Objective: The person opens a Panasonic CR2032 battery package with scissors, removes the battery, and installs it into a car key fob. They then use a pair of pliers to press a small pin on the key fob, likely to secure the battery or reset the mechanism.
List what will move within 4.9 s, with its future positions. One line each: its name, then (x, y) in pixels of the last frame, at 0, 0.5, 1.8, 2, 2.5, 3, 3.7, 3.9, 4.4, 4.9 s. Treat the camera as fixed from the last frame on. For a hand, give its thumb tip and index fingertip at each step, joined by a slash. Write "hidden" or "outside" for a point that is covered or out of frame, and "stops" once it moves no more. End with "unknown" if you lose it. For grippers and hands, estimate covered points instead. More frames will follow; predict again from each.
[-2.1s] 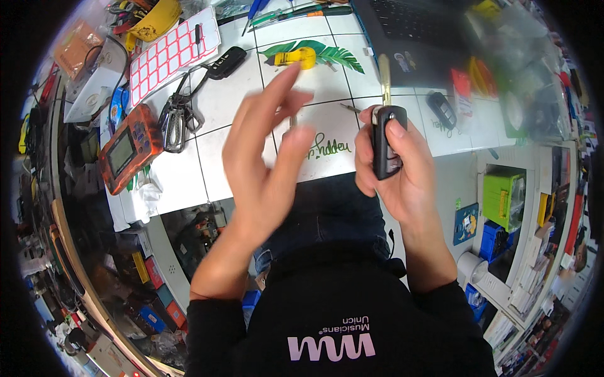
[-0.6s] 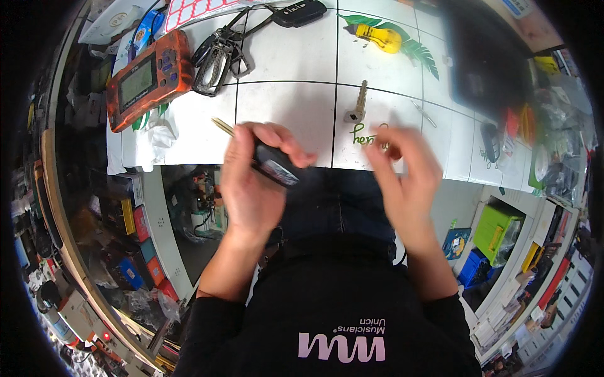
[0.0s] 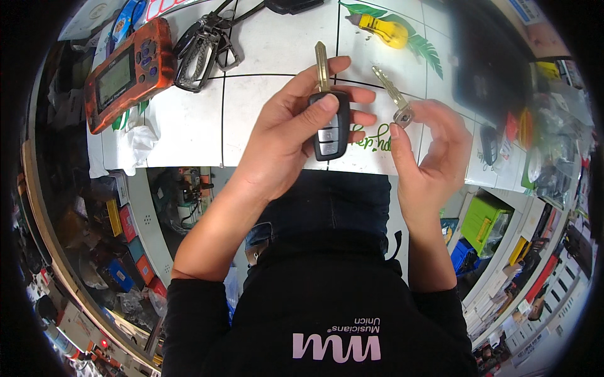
black flip key fob: (329, 125) (367, 143) (370, 142) (336, 133) (273, 127) (273, 134) (284, 117) (292, 101) (264, 126) (203, 229)
loose metal key blade: (394, 97) hidden hidden (359, 77) (370, 91) stops
red-bordered label sheets: (175, 5) (175, 5) (175, 5) (175, 5) (175, 5) outside outside stops
left hand: (333, 94)/(344, 64) (346, 103)/(382, 79) (352, 128)/(335, 75) (350, 175)/(311, 97) (283, 137)/(260, 101) (279, 141)/(256, 109) (298, 134)/(269, 101) (303, 123)/(273, 95) (283, 146)/(241, 121) (218, 233)/(182, 221)
right hand: (393, 128)/(418, 105) (361, 137)/(359, 110) (367, 128)/(369, 91) (329, 125)/(345, 91) (349, 13)/outside outside outside unknown

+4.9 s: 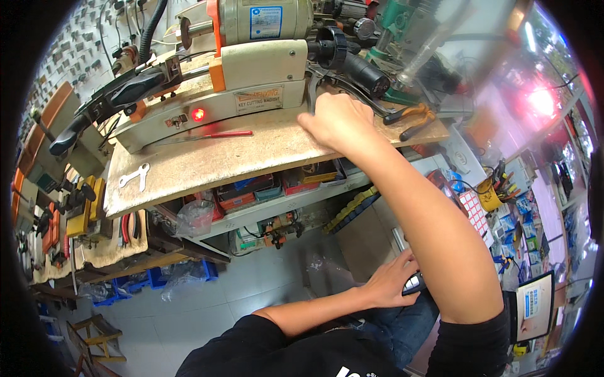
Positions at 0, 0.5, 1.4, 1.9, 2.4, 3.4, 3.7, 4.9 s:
black flip key fob: (414, 283) (416, 293) (425, 184) (476, 282) (484, 282) stops
silver pin pliers: (326, 85) (323, 84) (502, 97) (485, 295) (480, 324) (468, 327) (476, 330) (491, 315)
left hand: (414, 292)/(417, 269) (420, 302)/(431, 273) (432, 184)/(446, 176) (479, 285)/(480, 286) (484, 301)/(485, 282) (475, 296)/(483, 286) (478, 296)/(486, 285) (473, 293)/(482, 285)
right hand: (303, 110)/(330, 115) (320, 95)/(335, 106) (570, 194)/(560, 207) (466, 345)/(464, 326) (471, 348)/(478, 316) (472, 341)/(469, 311) (475, 345)/(471, 317) (491, 337)/(478, 329)

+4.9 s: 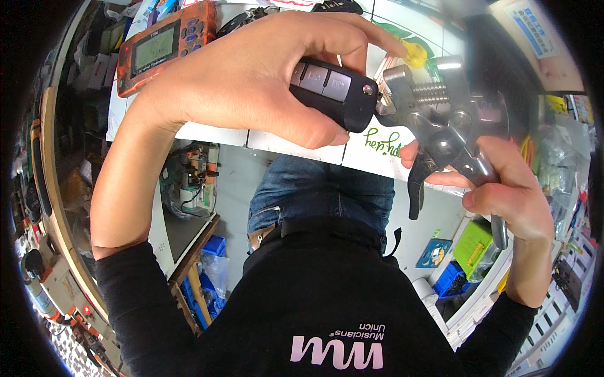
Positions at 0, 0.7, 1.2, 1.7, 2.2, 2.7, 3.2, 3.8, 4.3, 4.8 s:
black flip key fob: (335, 92) (340, 100) (341, 102) (333, 95) (332, 97) (332, 98) (331, 96) (332, 33) (339, 44) (313, 31)
silver pin pliers: (444, 139) (440, 144) (439, 146) (440, 141) (440, 142) (439, 143) (436, 140) (434, 117) (411, 138) (394, 153)
left hand: (317, 138)/(337, 89) (324, 145)/(347, 96) (324, 138)/(344, 86) (332, 170)/(362, 114) (340, 168)/(378, 114) (322, 166)/(362, 113) (327, 152)/(356, 86) outside/(370, 25) (296, 15)/(371, 49) (279, 13)/(350, 38)
right hand: (472, 199)/(438, 164) (475, 199)/(445, 161) (470, 210)/(440, 171) (469, 209)/(444, 156) (470, 213)/(441, 166) (468, 212)/(440, 156) (463, 206)/(442, 143) (450, 184)/(405, 114) (418, 198)/(391, 137) (414, 196)/(355, 139)

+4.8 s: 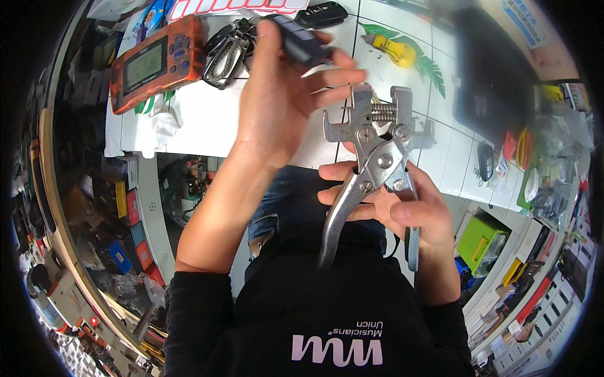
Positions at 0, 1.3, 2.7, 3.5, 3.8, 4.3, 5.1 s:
black flip key fob: (295, 41) (324, 24) (351, 27) (340, 49) (332, 71) (338, 57) (341, 45)
silver pin pliers: (383, 159) (453, 174) (459, 145) (404, 122) (384, 134) (406, 124) (417, 126)
left hand: (260, 25)/(334, 44) (254, 6)/(382, 20) outside/(405, 45) (378, 61)/(390, 66) (368, 87)/(371, 87) (316, 29)/(383, 51) (311, 21)/(397, 46)
right hand: (404, 203)/(344, 146) (477, 258)/(383, 153) (495, 227)/(387, 151) (427, 163)/(364, 142) (414, 164)/(350, 150) (436, 245)/(375, 157) (439, 257)/(379, 164)

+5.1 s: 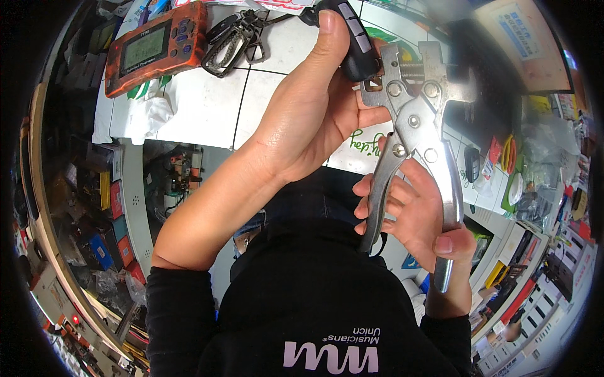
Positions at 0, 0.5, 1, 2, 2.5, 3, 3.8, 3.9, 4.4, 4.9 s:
black flip key fob: (351, 40) (352, 39) (354, 40) (483, 22) (395, 29) (381, 39) (380, 36) (381, 36) (380, 41) (395, 43)
silver pin pliers: (414, 122) (417, 121) (417, 118) (458, 149) (444, 131) (432, 149) (435, 146) (435, 146) (434, 144) (452, 130)
left hand: (331, 13)/(399, 47) (337, 13)/(404, 49) (337, 11)/(407, 52) (531, 107)/(456, 111) (399, 9)/(419, 63) (355, 14)/(396, 43) (348, 14)/(397, 40) (348, 16)/(397, 40) (353, 16)/(407, 64) (403, 25)/(397, 70)
right hand: (439, 243)/(373, 159) (439, 243)/(376, 157) (436, 241)/(378, 156) (468, 197)/(440, 167) (459, 239)/(384, 141) (437, 269)/(375, 168) (441, 265)/(377, 175) (439, 266)/(376, 178) (439, 269)/(379, 165) (486, 243)/(399, 147)

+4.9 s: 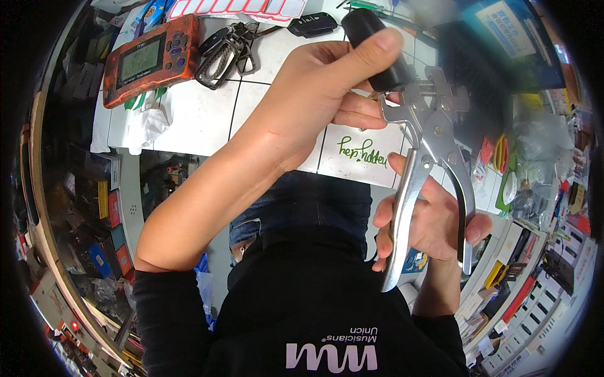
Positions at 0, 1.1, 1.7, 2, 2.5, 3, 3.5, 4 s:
black flip key fob: (377, 51) (404, 23) (387, 3) (341, 12) (333, 68) (399, 127) (416, 156) (407, 159)
silver pin pliers: (436, 133) (476, 145) (484, 156) (483, 118) (419, 127) (424, 146) stops
left hand: (382, 33)/(380, 77) outside/(422, 67) outside/(397, 28) (346, 7)/(358, 26) (319, 76)/(338, 82) (367, 147)/(389, 99) (388, 159)/(388, 113) (422, 127)/(431, 92)
right hand: (475, 242)/(385, 152) (481, 277)/(406, 154) (454, 290)/(424, 140) (458, 244)/(443, 126) (423, 177)/(440, 129) (418, 171)/(459, 119) (404, 166)/(393, 125) (404, 165)/(387, 128)

